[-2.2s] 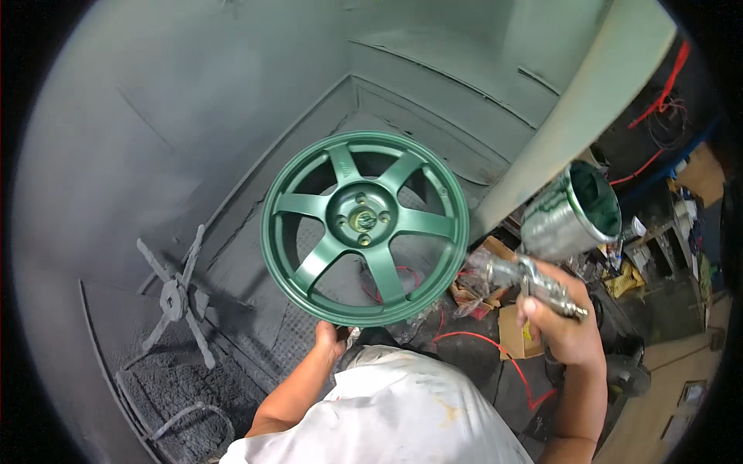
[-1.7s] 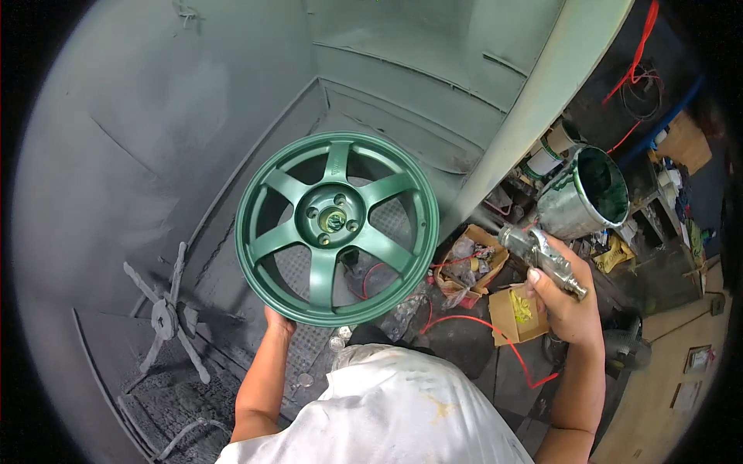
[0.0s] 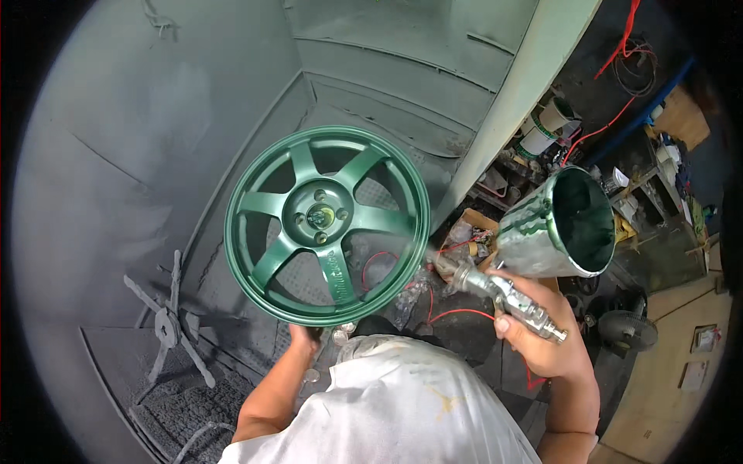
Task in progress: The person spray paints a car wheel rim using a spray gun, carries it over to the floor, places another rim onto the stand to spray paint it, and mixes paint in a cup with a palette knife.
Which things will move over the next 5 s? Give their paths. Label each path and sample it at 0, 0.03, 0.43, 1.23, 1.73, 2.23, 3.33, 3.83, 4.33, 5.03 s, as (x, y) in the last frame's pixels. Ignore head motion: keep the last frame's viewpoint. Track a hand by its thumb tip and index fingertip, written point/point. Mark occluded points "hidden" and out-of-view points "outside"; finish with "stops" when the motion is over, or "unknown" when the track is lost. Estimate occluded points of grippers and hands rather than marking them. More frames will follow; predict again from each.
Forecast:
metal spray gun with paint reservoir: (519, 282) (524, 279) (524, 289) (511, 286) (531, 293) (508, 308) (506, 316) (506, 315) (505, 319) (497, 302)
red air hose: (476, 312) (478, 311) (467, 306) (461, 307) (476, 313) (438, 337) (450, 317) (447, 316) (450, 326) (413, 322)
left hand: (298, 304)/(313, 305) (293, 302)/(308, 302) (270, 299)/(283, 293) (255, 292)/(267, 287) (309, 318)/(328, 313) (282, 307)/(297, 301) (325, 306)/(334, 303) (318, 308)/(324, 303) (383, 316)/(388, 314) (343, 317)/(345, 309)
right hand: (502, 324)/(495, 281) (506, 318)/(500, 275) (508, 324)/(507, 281) (490, 324)/(488, 285) (516, 337)/(506, 292) (510, 348)/(489, 317) (508, 351)/(487, 323) (509, 351)/(490, 324) (508, 358)/(490, 326) (495, 347)/(484, 303)

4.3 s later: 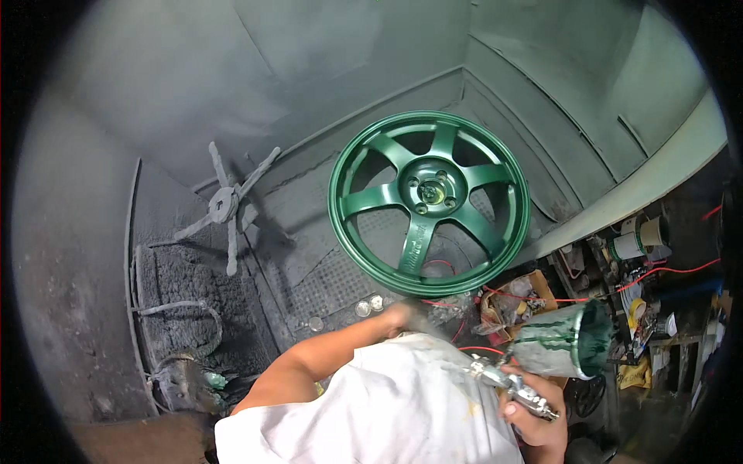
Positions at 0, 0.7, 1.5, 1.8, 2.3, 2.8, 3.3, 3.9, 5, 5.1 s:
metal spray gun with paint reservoir: (526, 371) (531, 351) (570, 192) (587, 281) (505, 261) (561, 198) (528, 203) (579, 205) (527, 353) (513, 342)
red air hose: (481, 348) (456, 325) (501, 328) (506, 358) (441, 292) (492, 320) (481, 317) (511, 334) (473, 317) (459, 311)
left hand: (419, 311)/(425, 312) (386, 290)/(393, 285) (358, 232)/(362, 235) (367, 253)/(371, 254) (403, 292)/(410, 294) (376, 277)/(380, 278) (389, 280)/(392, 283) (356, 246)/(360, 248) (427, 326)/(433, 323) (416, 312)/(419, 305)
right hand: (506, 406)/(510, 370) (507, 386)/(520, 347) (543, 223)/(551, 195) (566, 310)/(574, 283) (477, 300)/(477, 262) (538, 224)/(547, 199) (502, 229)/(510, 197) (557, 229)/(565, 199) (506, 396)/(506, 355) (493, 387)/(491, 342)

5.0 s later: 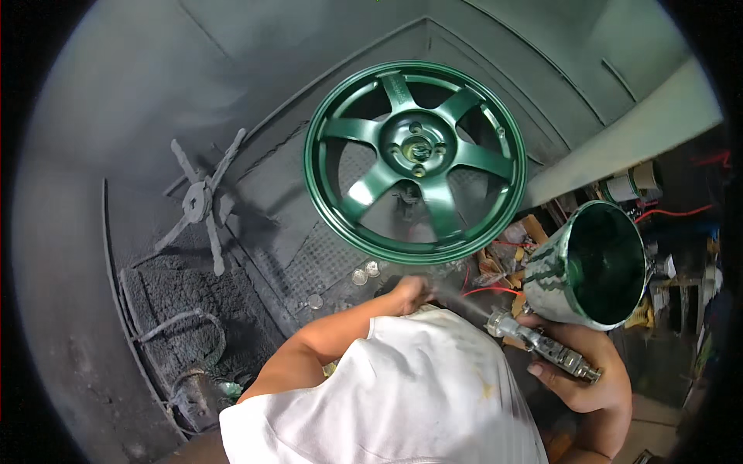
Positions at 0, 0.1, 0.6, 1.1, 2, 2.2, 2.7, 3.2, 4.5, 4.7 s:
metal spray gun with paint reservoir: (551, 325) (534, 317) (580, 237) (517, 326) (474, 285) (411, 317) (347, 384) (365, 347) (182, 415) (182, 415)
red air hose: (490, 290) (481, 286) (492, 324) hidden hidden hidden hidden hidden (312, 438) (312, 438)
left hand: (431, 289)/(437, 284) (417, 276)/(420, 267) (399, 251)/(403, 254) (380, 286)/(378, 278) (392, 407)/(388, 403) (392, 421)/(391, 417) (364, 457)/(365, 454) (478, 399)/(478, 397) (329, 415)/(331, 408) (334, 384)/(335, 376)
right hand: (534, 372)/(530, 329) (521, 367)/(514, 318) (553, 256)/(563, 226) (491, 336)/(498, 324) (456, 308)/(447, 300) (416, 330)/(406, 323) (370, 373)/(360, 372) (379, 335)/(370, 335) (381, 401)/(378, 383) (428, 380)/(437, 361)

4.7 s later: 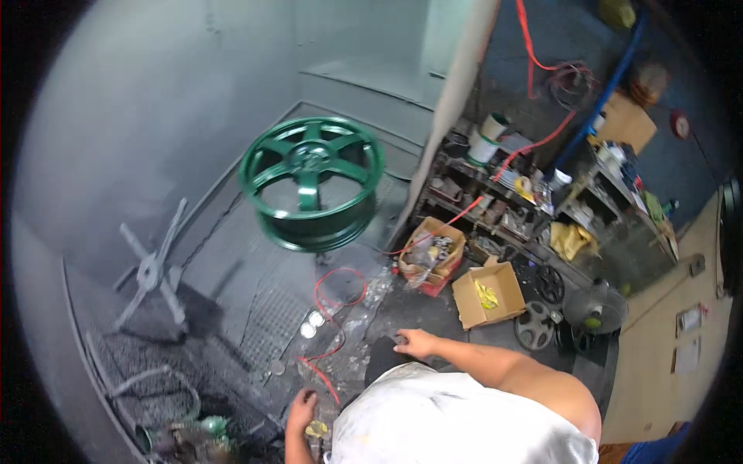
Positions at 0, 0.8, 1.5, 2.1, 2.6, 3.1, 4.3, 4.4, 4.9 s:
cup of green paint: (495, 126) (497, 118) (491, 126) (419, 281) (404, 455) outside outside outside outside
long metal palette knife: hidden hidden hidden (421, 276) (366, 431) outside (182, 441) (155, 439) (87, 416)
left hand: (315, 397)/(313, 392) (368, 334)/(358, 336) (399, 328)/(388, 331) (430, 313)/(394, 307) (416, 428)/outside (396, 463)/outside (259, 462)/outside outside outside
right hand: (395, 351)/(395, 335) (484, 128)/(509, 126) (489, 133)/(505, 122) (433, 294)/(408, 258) (432, 422)/(391, 433) outside (187, 445)/(192, 450) (165, 450)/(170, 455) (91, 427)/(97, 432)

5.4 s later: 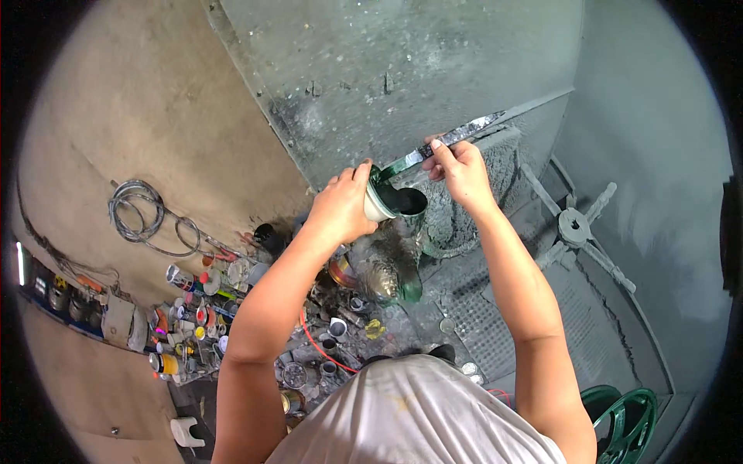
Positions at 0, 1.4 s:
cup of green paint: (382, 196) (396, 411)
long metal palette knife: (441, 143) (446, 412)
left hand: (369, 222)/(367, 161) (392, 427)/(390, 382)
right hand: (434, 142)/(427, 146) (379, 436)/(428, 410)

